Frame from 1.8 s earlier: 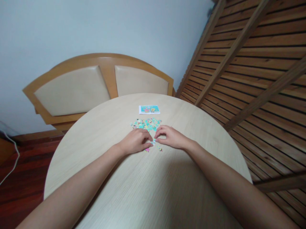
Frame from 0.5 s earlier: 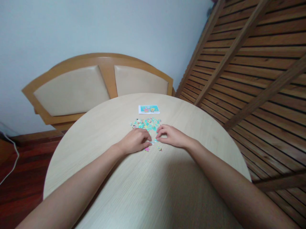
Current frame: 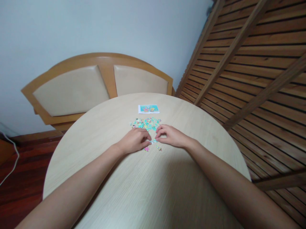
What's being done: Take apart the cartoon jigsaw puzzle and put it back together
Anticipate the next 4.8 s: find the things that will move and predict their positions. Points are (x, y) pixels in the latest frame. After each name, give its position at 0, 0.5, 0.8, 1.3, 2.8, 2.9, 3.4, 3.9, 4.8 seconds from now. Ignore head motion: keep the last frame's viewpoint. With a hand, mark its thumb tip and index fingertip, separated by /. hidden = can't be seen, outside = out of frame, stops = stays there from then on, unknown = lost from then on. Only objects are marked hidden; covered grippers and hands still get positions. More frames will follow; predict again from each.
left hand: (150, 142)/(150, 142) (152, 143)/(151, 144) (151, 143)/(151, 143) (135, 126)/(136, 126) (130, 123)/(133, 120) (133, 124)/(136, 118) (138, 127)/(139, 127) (141, 129)/(143, 128) (152, 143)/(152, 142)
right hand: (157, 140)/(156, 140) (156, 136)/(156, 138) (156, 136)/(156, 138) (163, 126)/(162, 126) (168, 125)/(167, 123) (168, 125)/(167, 122) (166, 125)/(161, 122) (156, 134)/(150, 129) (162, 132)/(157, 127)

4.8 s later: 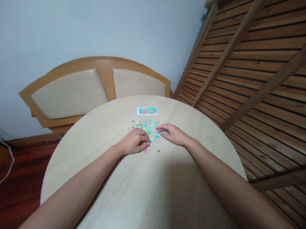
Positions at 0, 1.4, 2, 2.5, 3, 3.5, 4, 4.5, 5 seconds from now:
white and blue puzzle piece: hidden (160, 135) (159, 140) (156, 141) (150, 141) stops
right hand: (160, 133)/(155, 129) (159, 138)/(163, 138) (163, 144)/(160, 141) (156, 138)/(155, 138) (151, 140)/(150, 140) (152, 140)/(150, 141) (152, 139)/(151, 139) (150, 139)/(149, 140) (149, 140)/(149, 141)

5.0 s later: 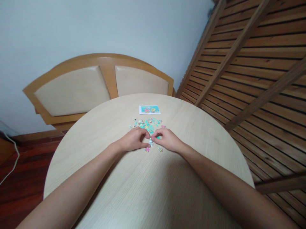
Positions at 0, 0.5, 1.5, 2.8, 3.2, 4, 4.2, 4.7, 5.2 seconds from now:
left hand: (150, 145)/(149, 139) (150, 146)/(152, 139) (151, 146)/(151, 142) (154, 144)/(157, 141) (151, 138)/(153, 133) (148, 141)/(153, 136) (145, 135)/(147, 131) (141, 134)/(142, 129) (138, 133)/(140, 130)
right hand: (152, 139)/(151, 140) (154, 139)/(153, 139) (154, 141)/(154, 139) (162, 128)/(158, 123) (161, 130)/(159, 126) (169, 126)/(166, 124) (169, 127)/(166, 125) stops

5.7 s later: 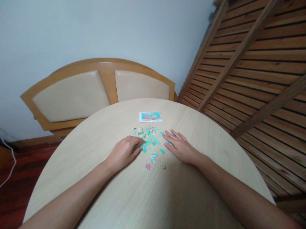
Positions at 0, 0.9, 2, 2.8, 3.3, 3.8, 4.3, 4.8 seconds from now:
left hand: (141, 148)/(144, 143) (152, 163)/(154, 148) (151, 165)/(157, 159) (152, 166)/(157, 161) (151, 166)/(157, 161) (151, 167)/(157, 163) (153, 170)/(160, 161) (153, 171)/(160, 161)
right hand: (164, 144)/(161, 135) (163, 143)/(159, 135) (165, 146)/(164, 145) (169, 144)/(165, 144) (169, 148)/(166, 145) (168, 148)/(165, 145) (166, 148)/(166, 145) (167, 148)/(167, 148)

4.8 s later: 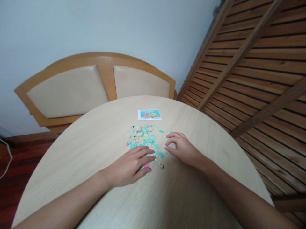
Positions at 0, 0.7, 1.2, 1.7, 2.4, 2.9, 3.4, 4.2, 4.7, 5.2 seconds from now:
turquoise puzzle piece: (162, 155) (162, 155) (160, 153) (156, 154) stops
left hand: (151, 170)/(158, 160) (150, 168)/(156, 161) (149, 166)/(154, 162) (149, 166)/(155, 162) (149, 164)/(156, 161) stops
right hand: (166, 147)/(165, 146) (161, 148)/(158, 148) (160, 151)/(158, 151) (155, 154)/(154, 154) (154, 155)/(154, 155) (153, 155)/(154, 155) (155, 155)/(153, 155) (156, 157)/(155, 158) (162, 168)/(163, 165) (165, 170)/(165, 165)

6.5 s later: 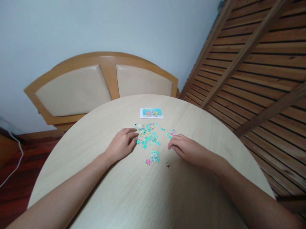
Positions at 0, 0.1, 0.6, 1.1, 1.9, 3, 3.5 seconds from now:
left hand: (137, 138)/(139, 136) (136, 137)/(137, 136) (139, 137)/(140, 133) (146, 146)/(149, 139) (129, 135)/(131, 134) (138, 144)/(140, 140) (134, 138)/(137, 138)
right hand: (175, 147)/(169, 151) (174, 146)/(169, 151) (173, 147)/(169, 151) (173, 147)/(169, 151) (174, 146)/(168, 150) (161, 151)/(155, 144) (161, 149)/(158, 142)

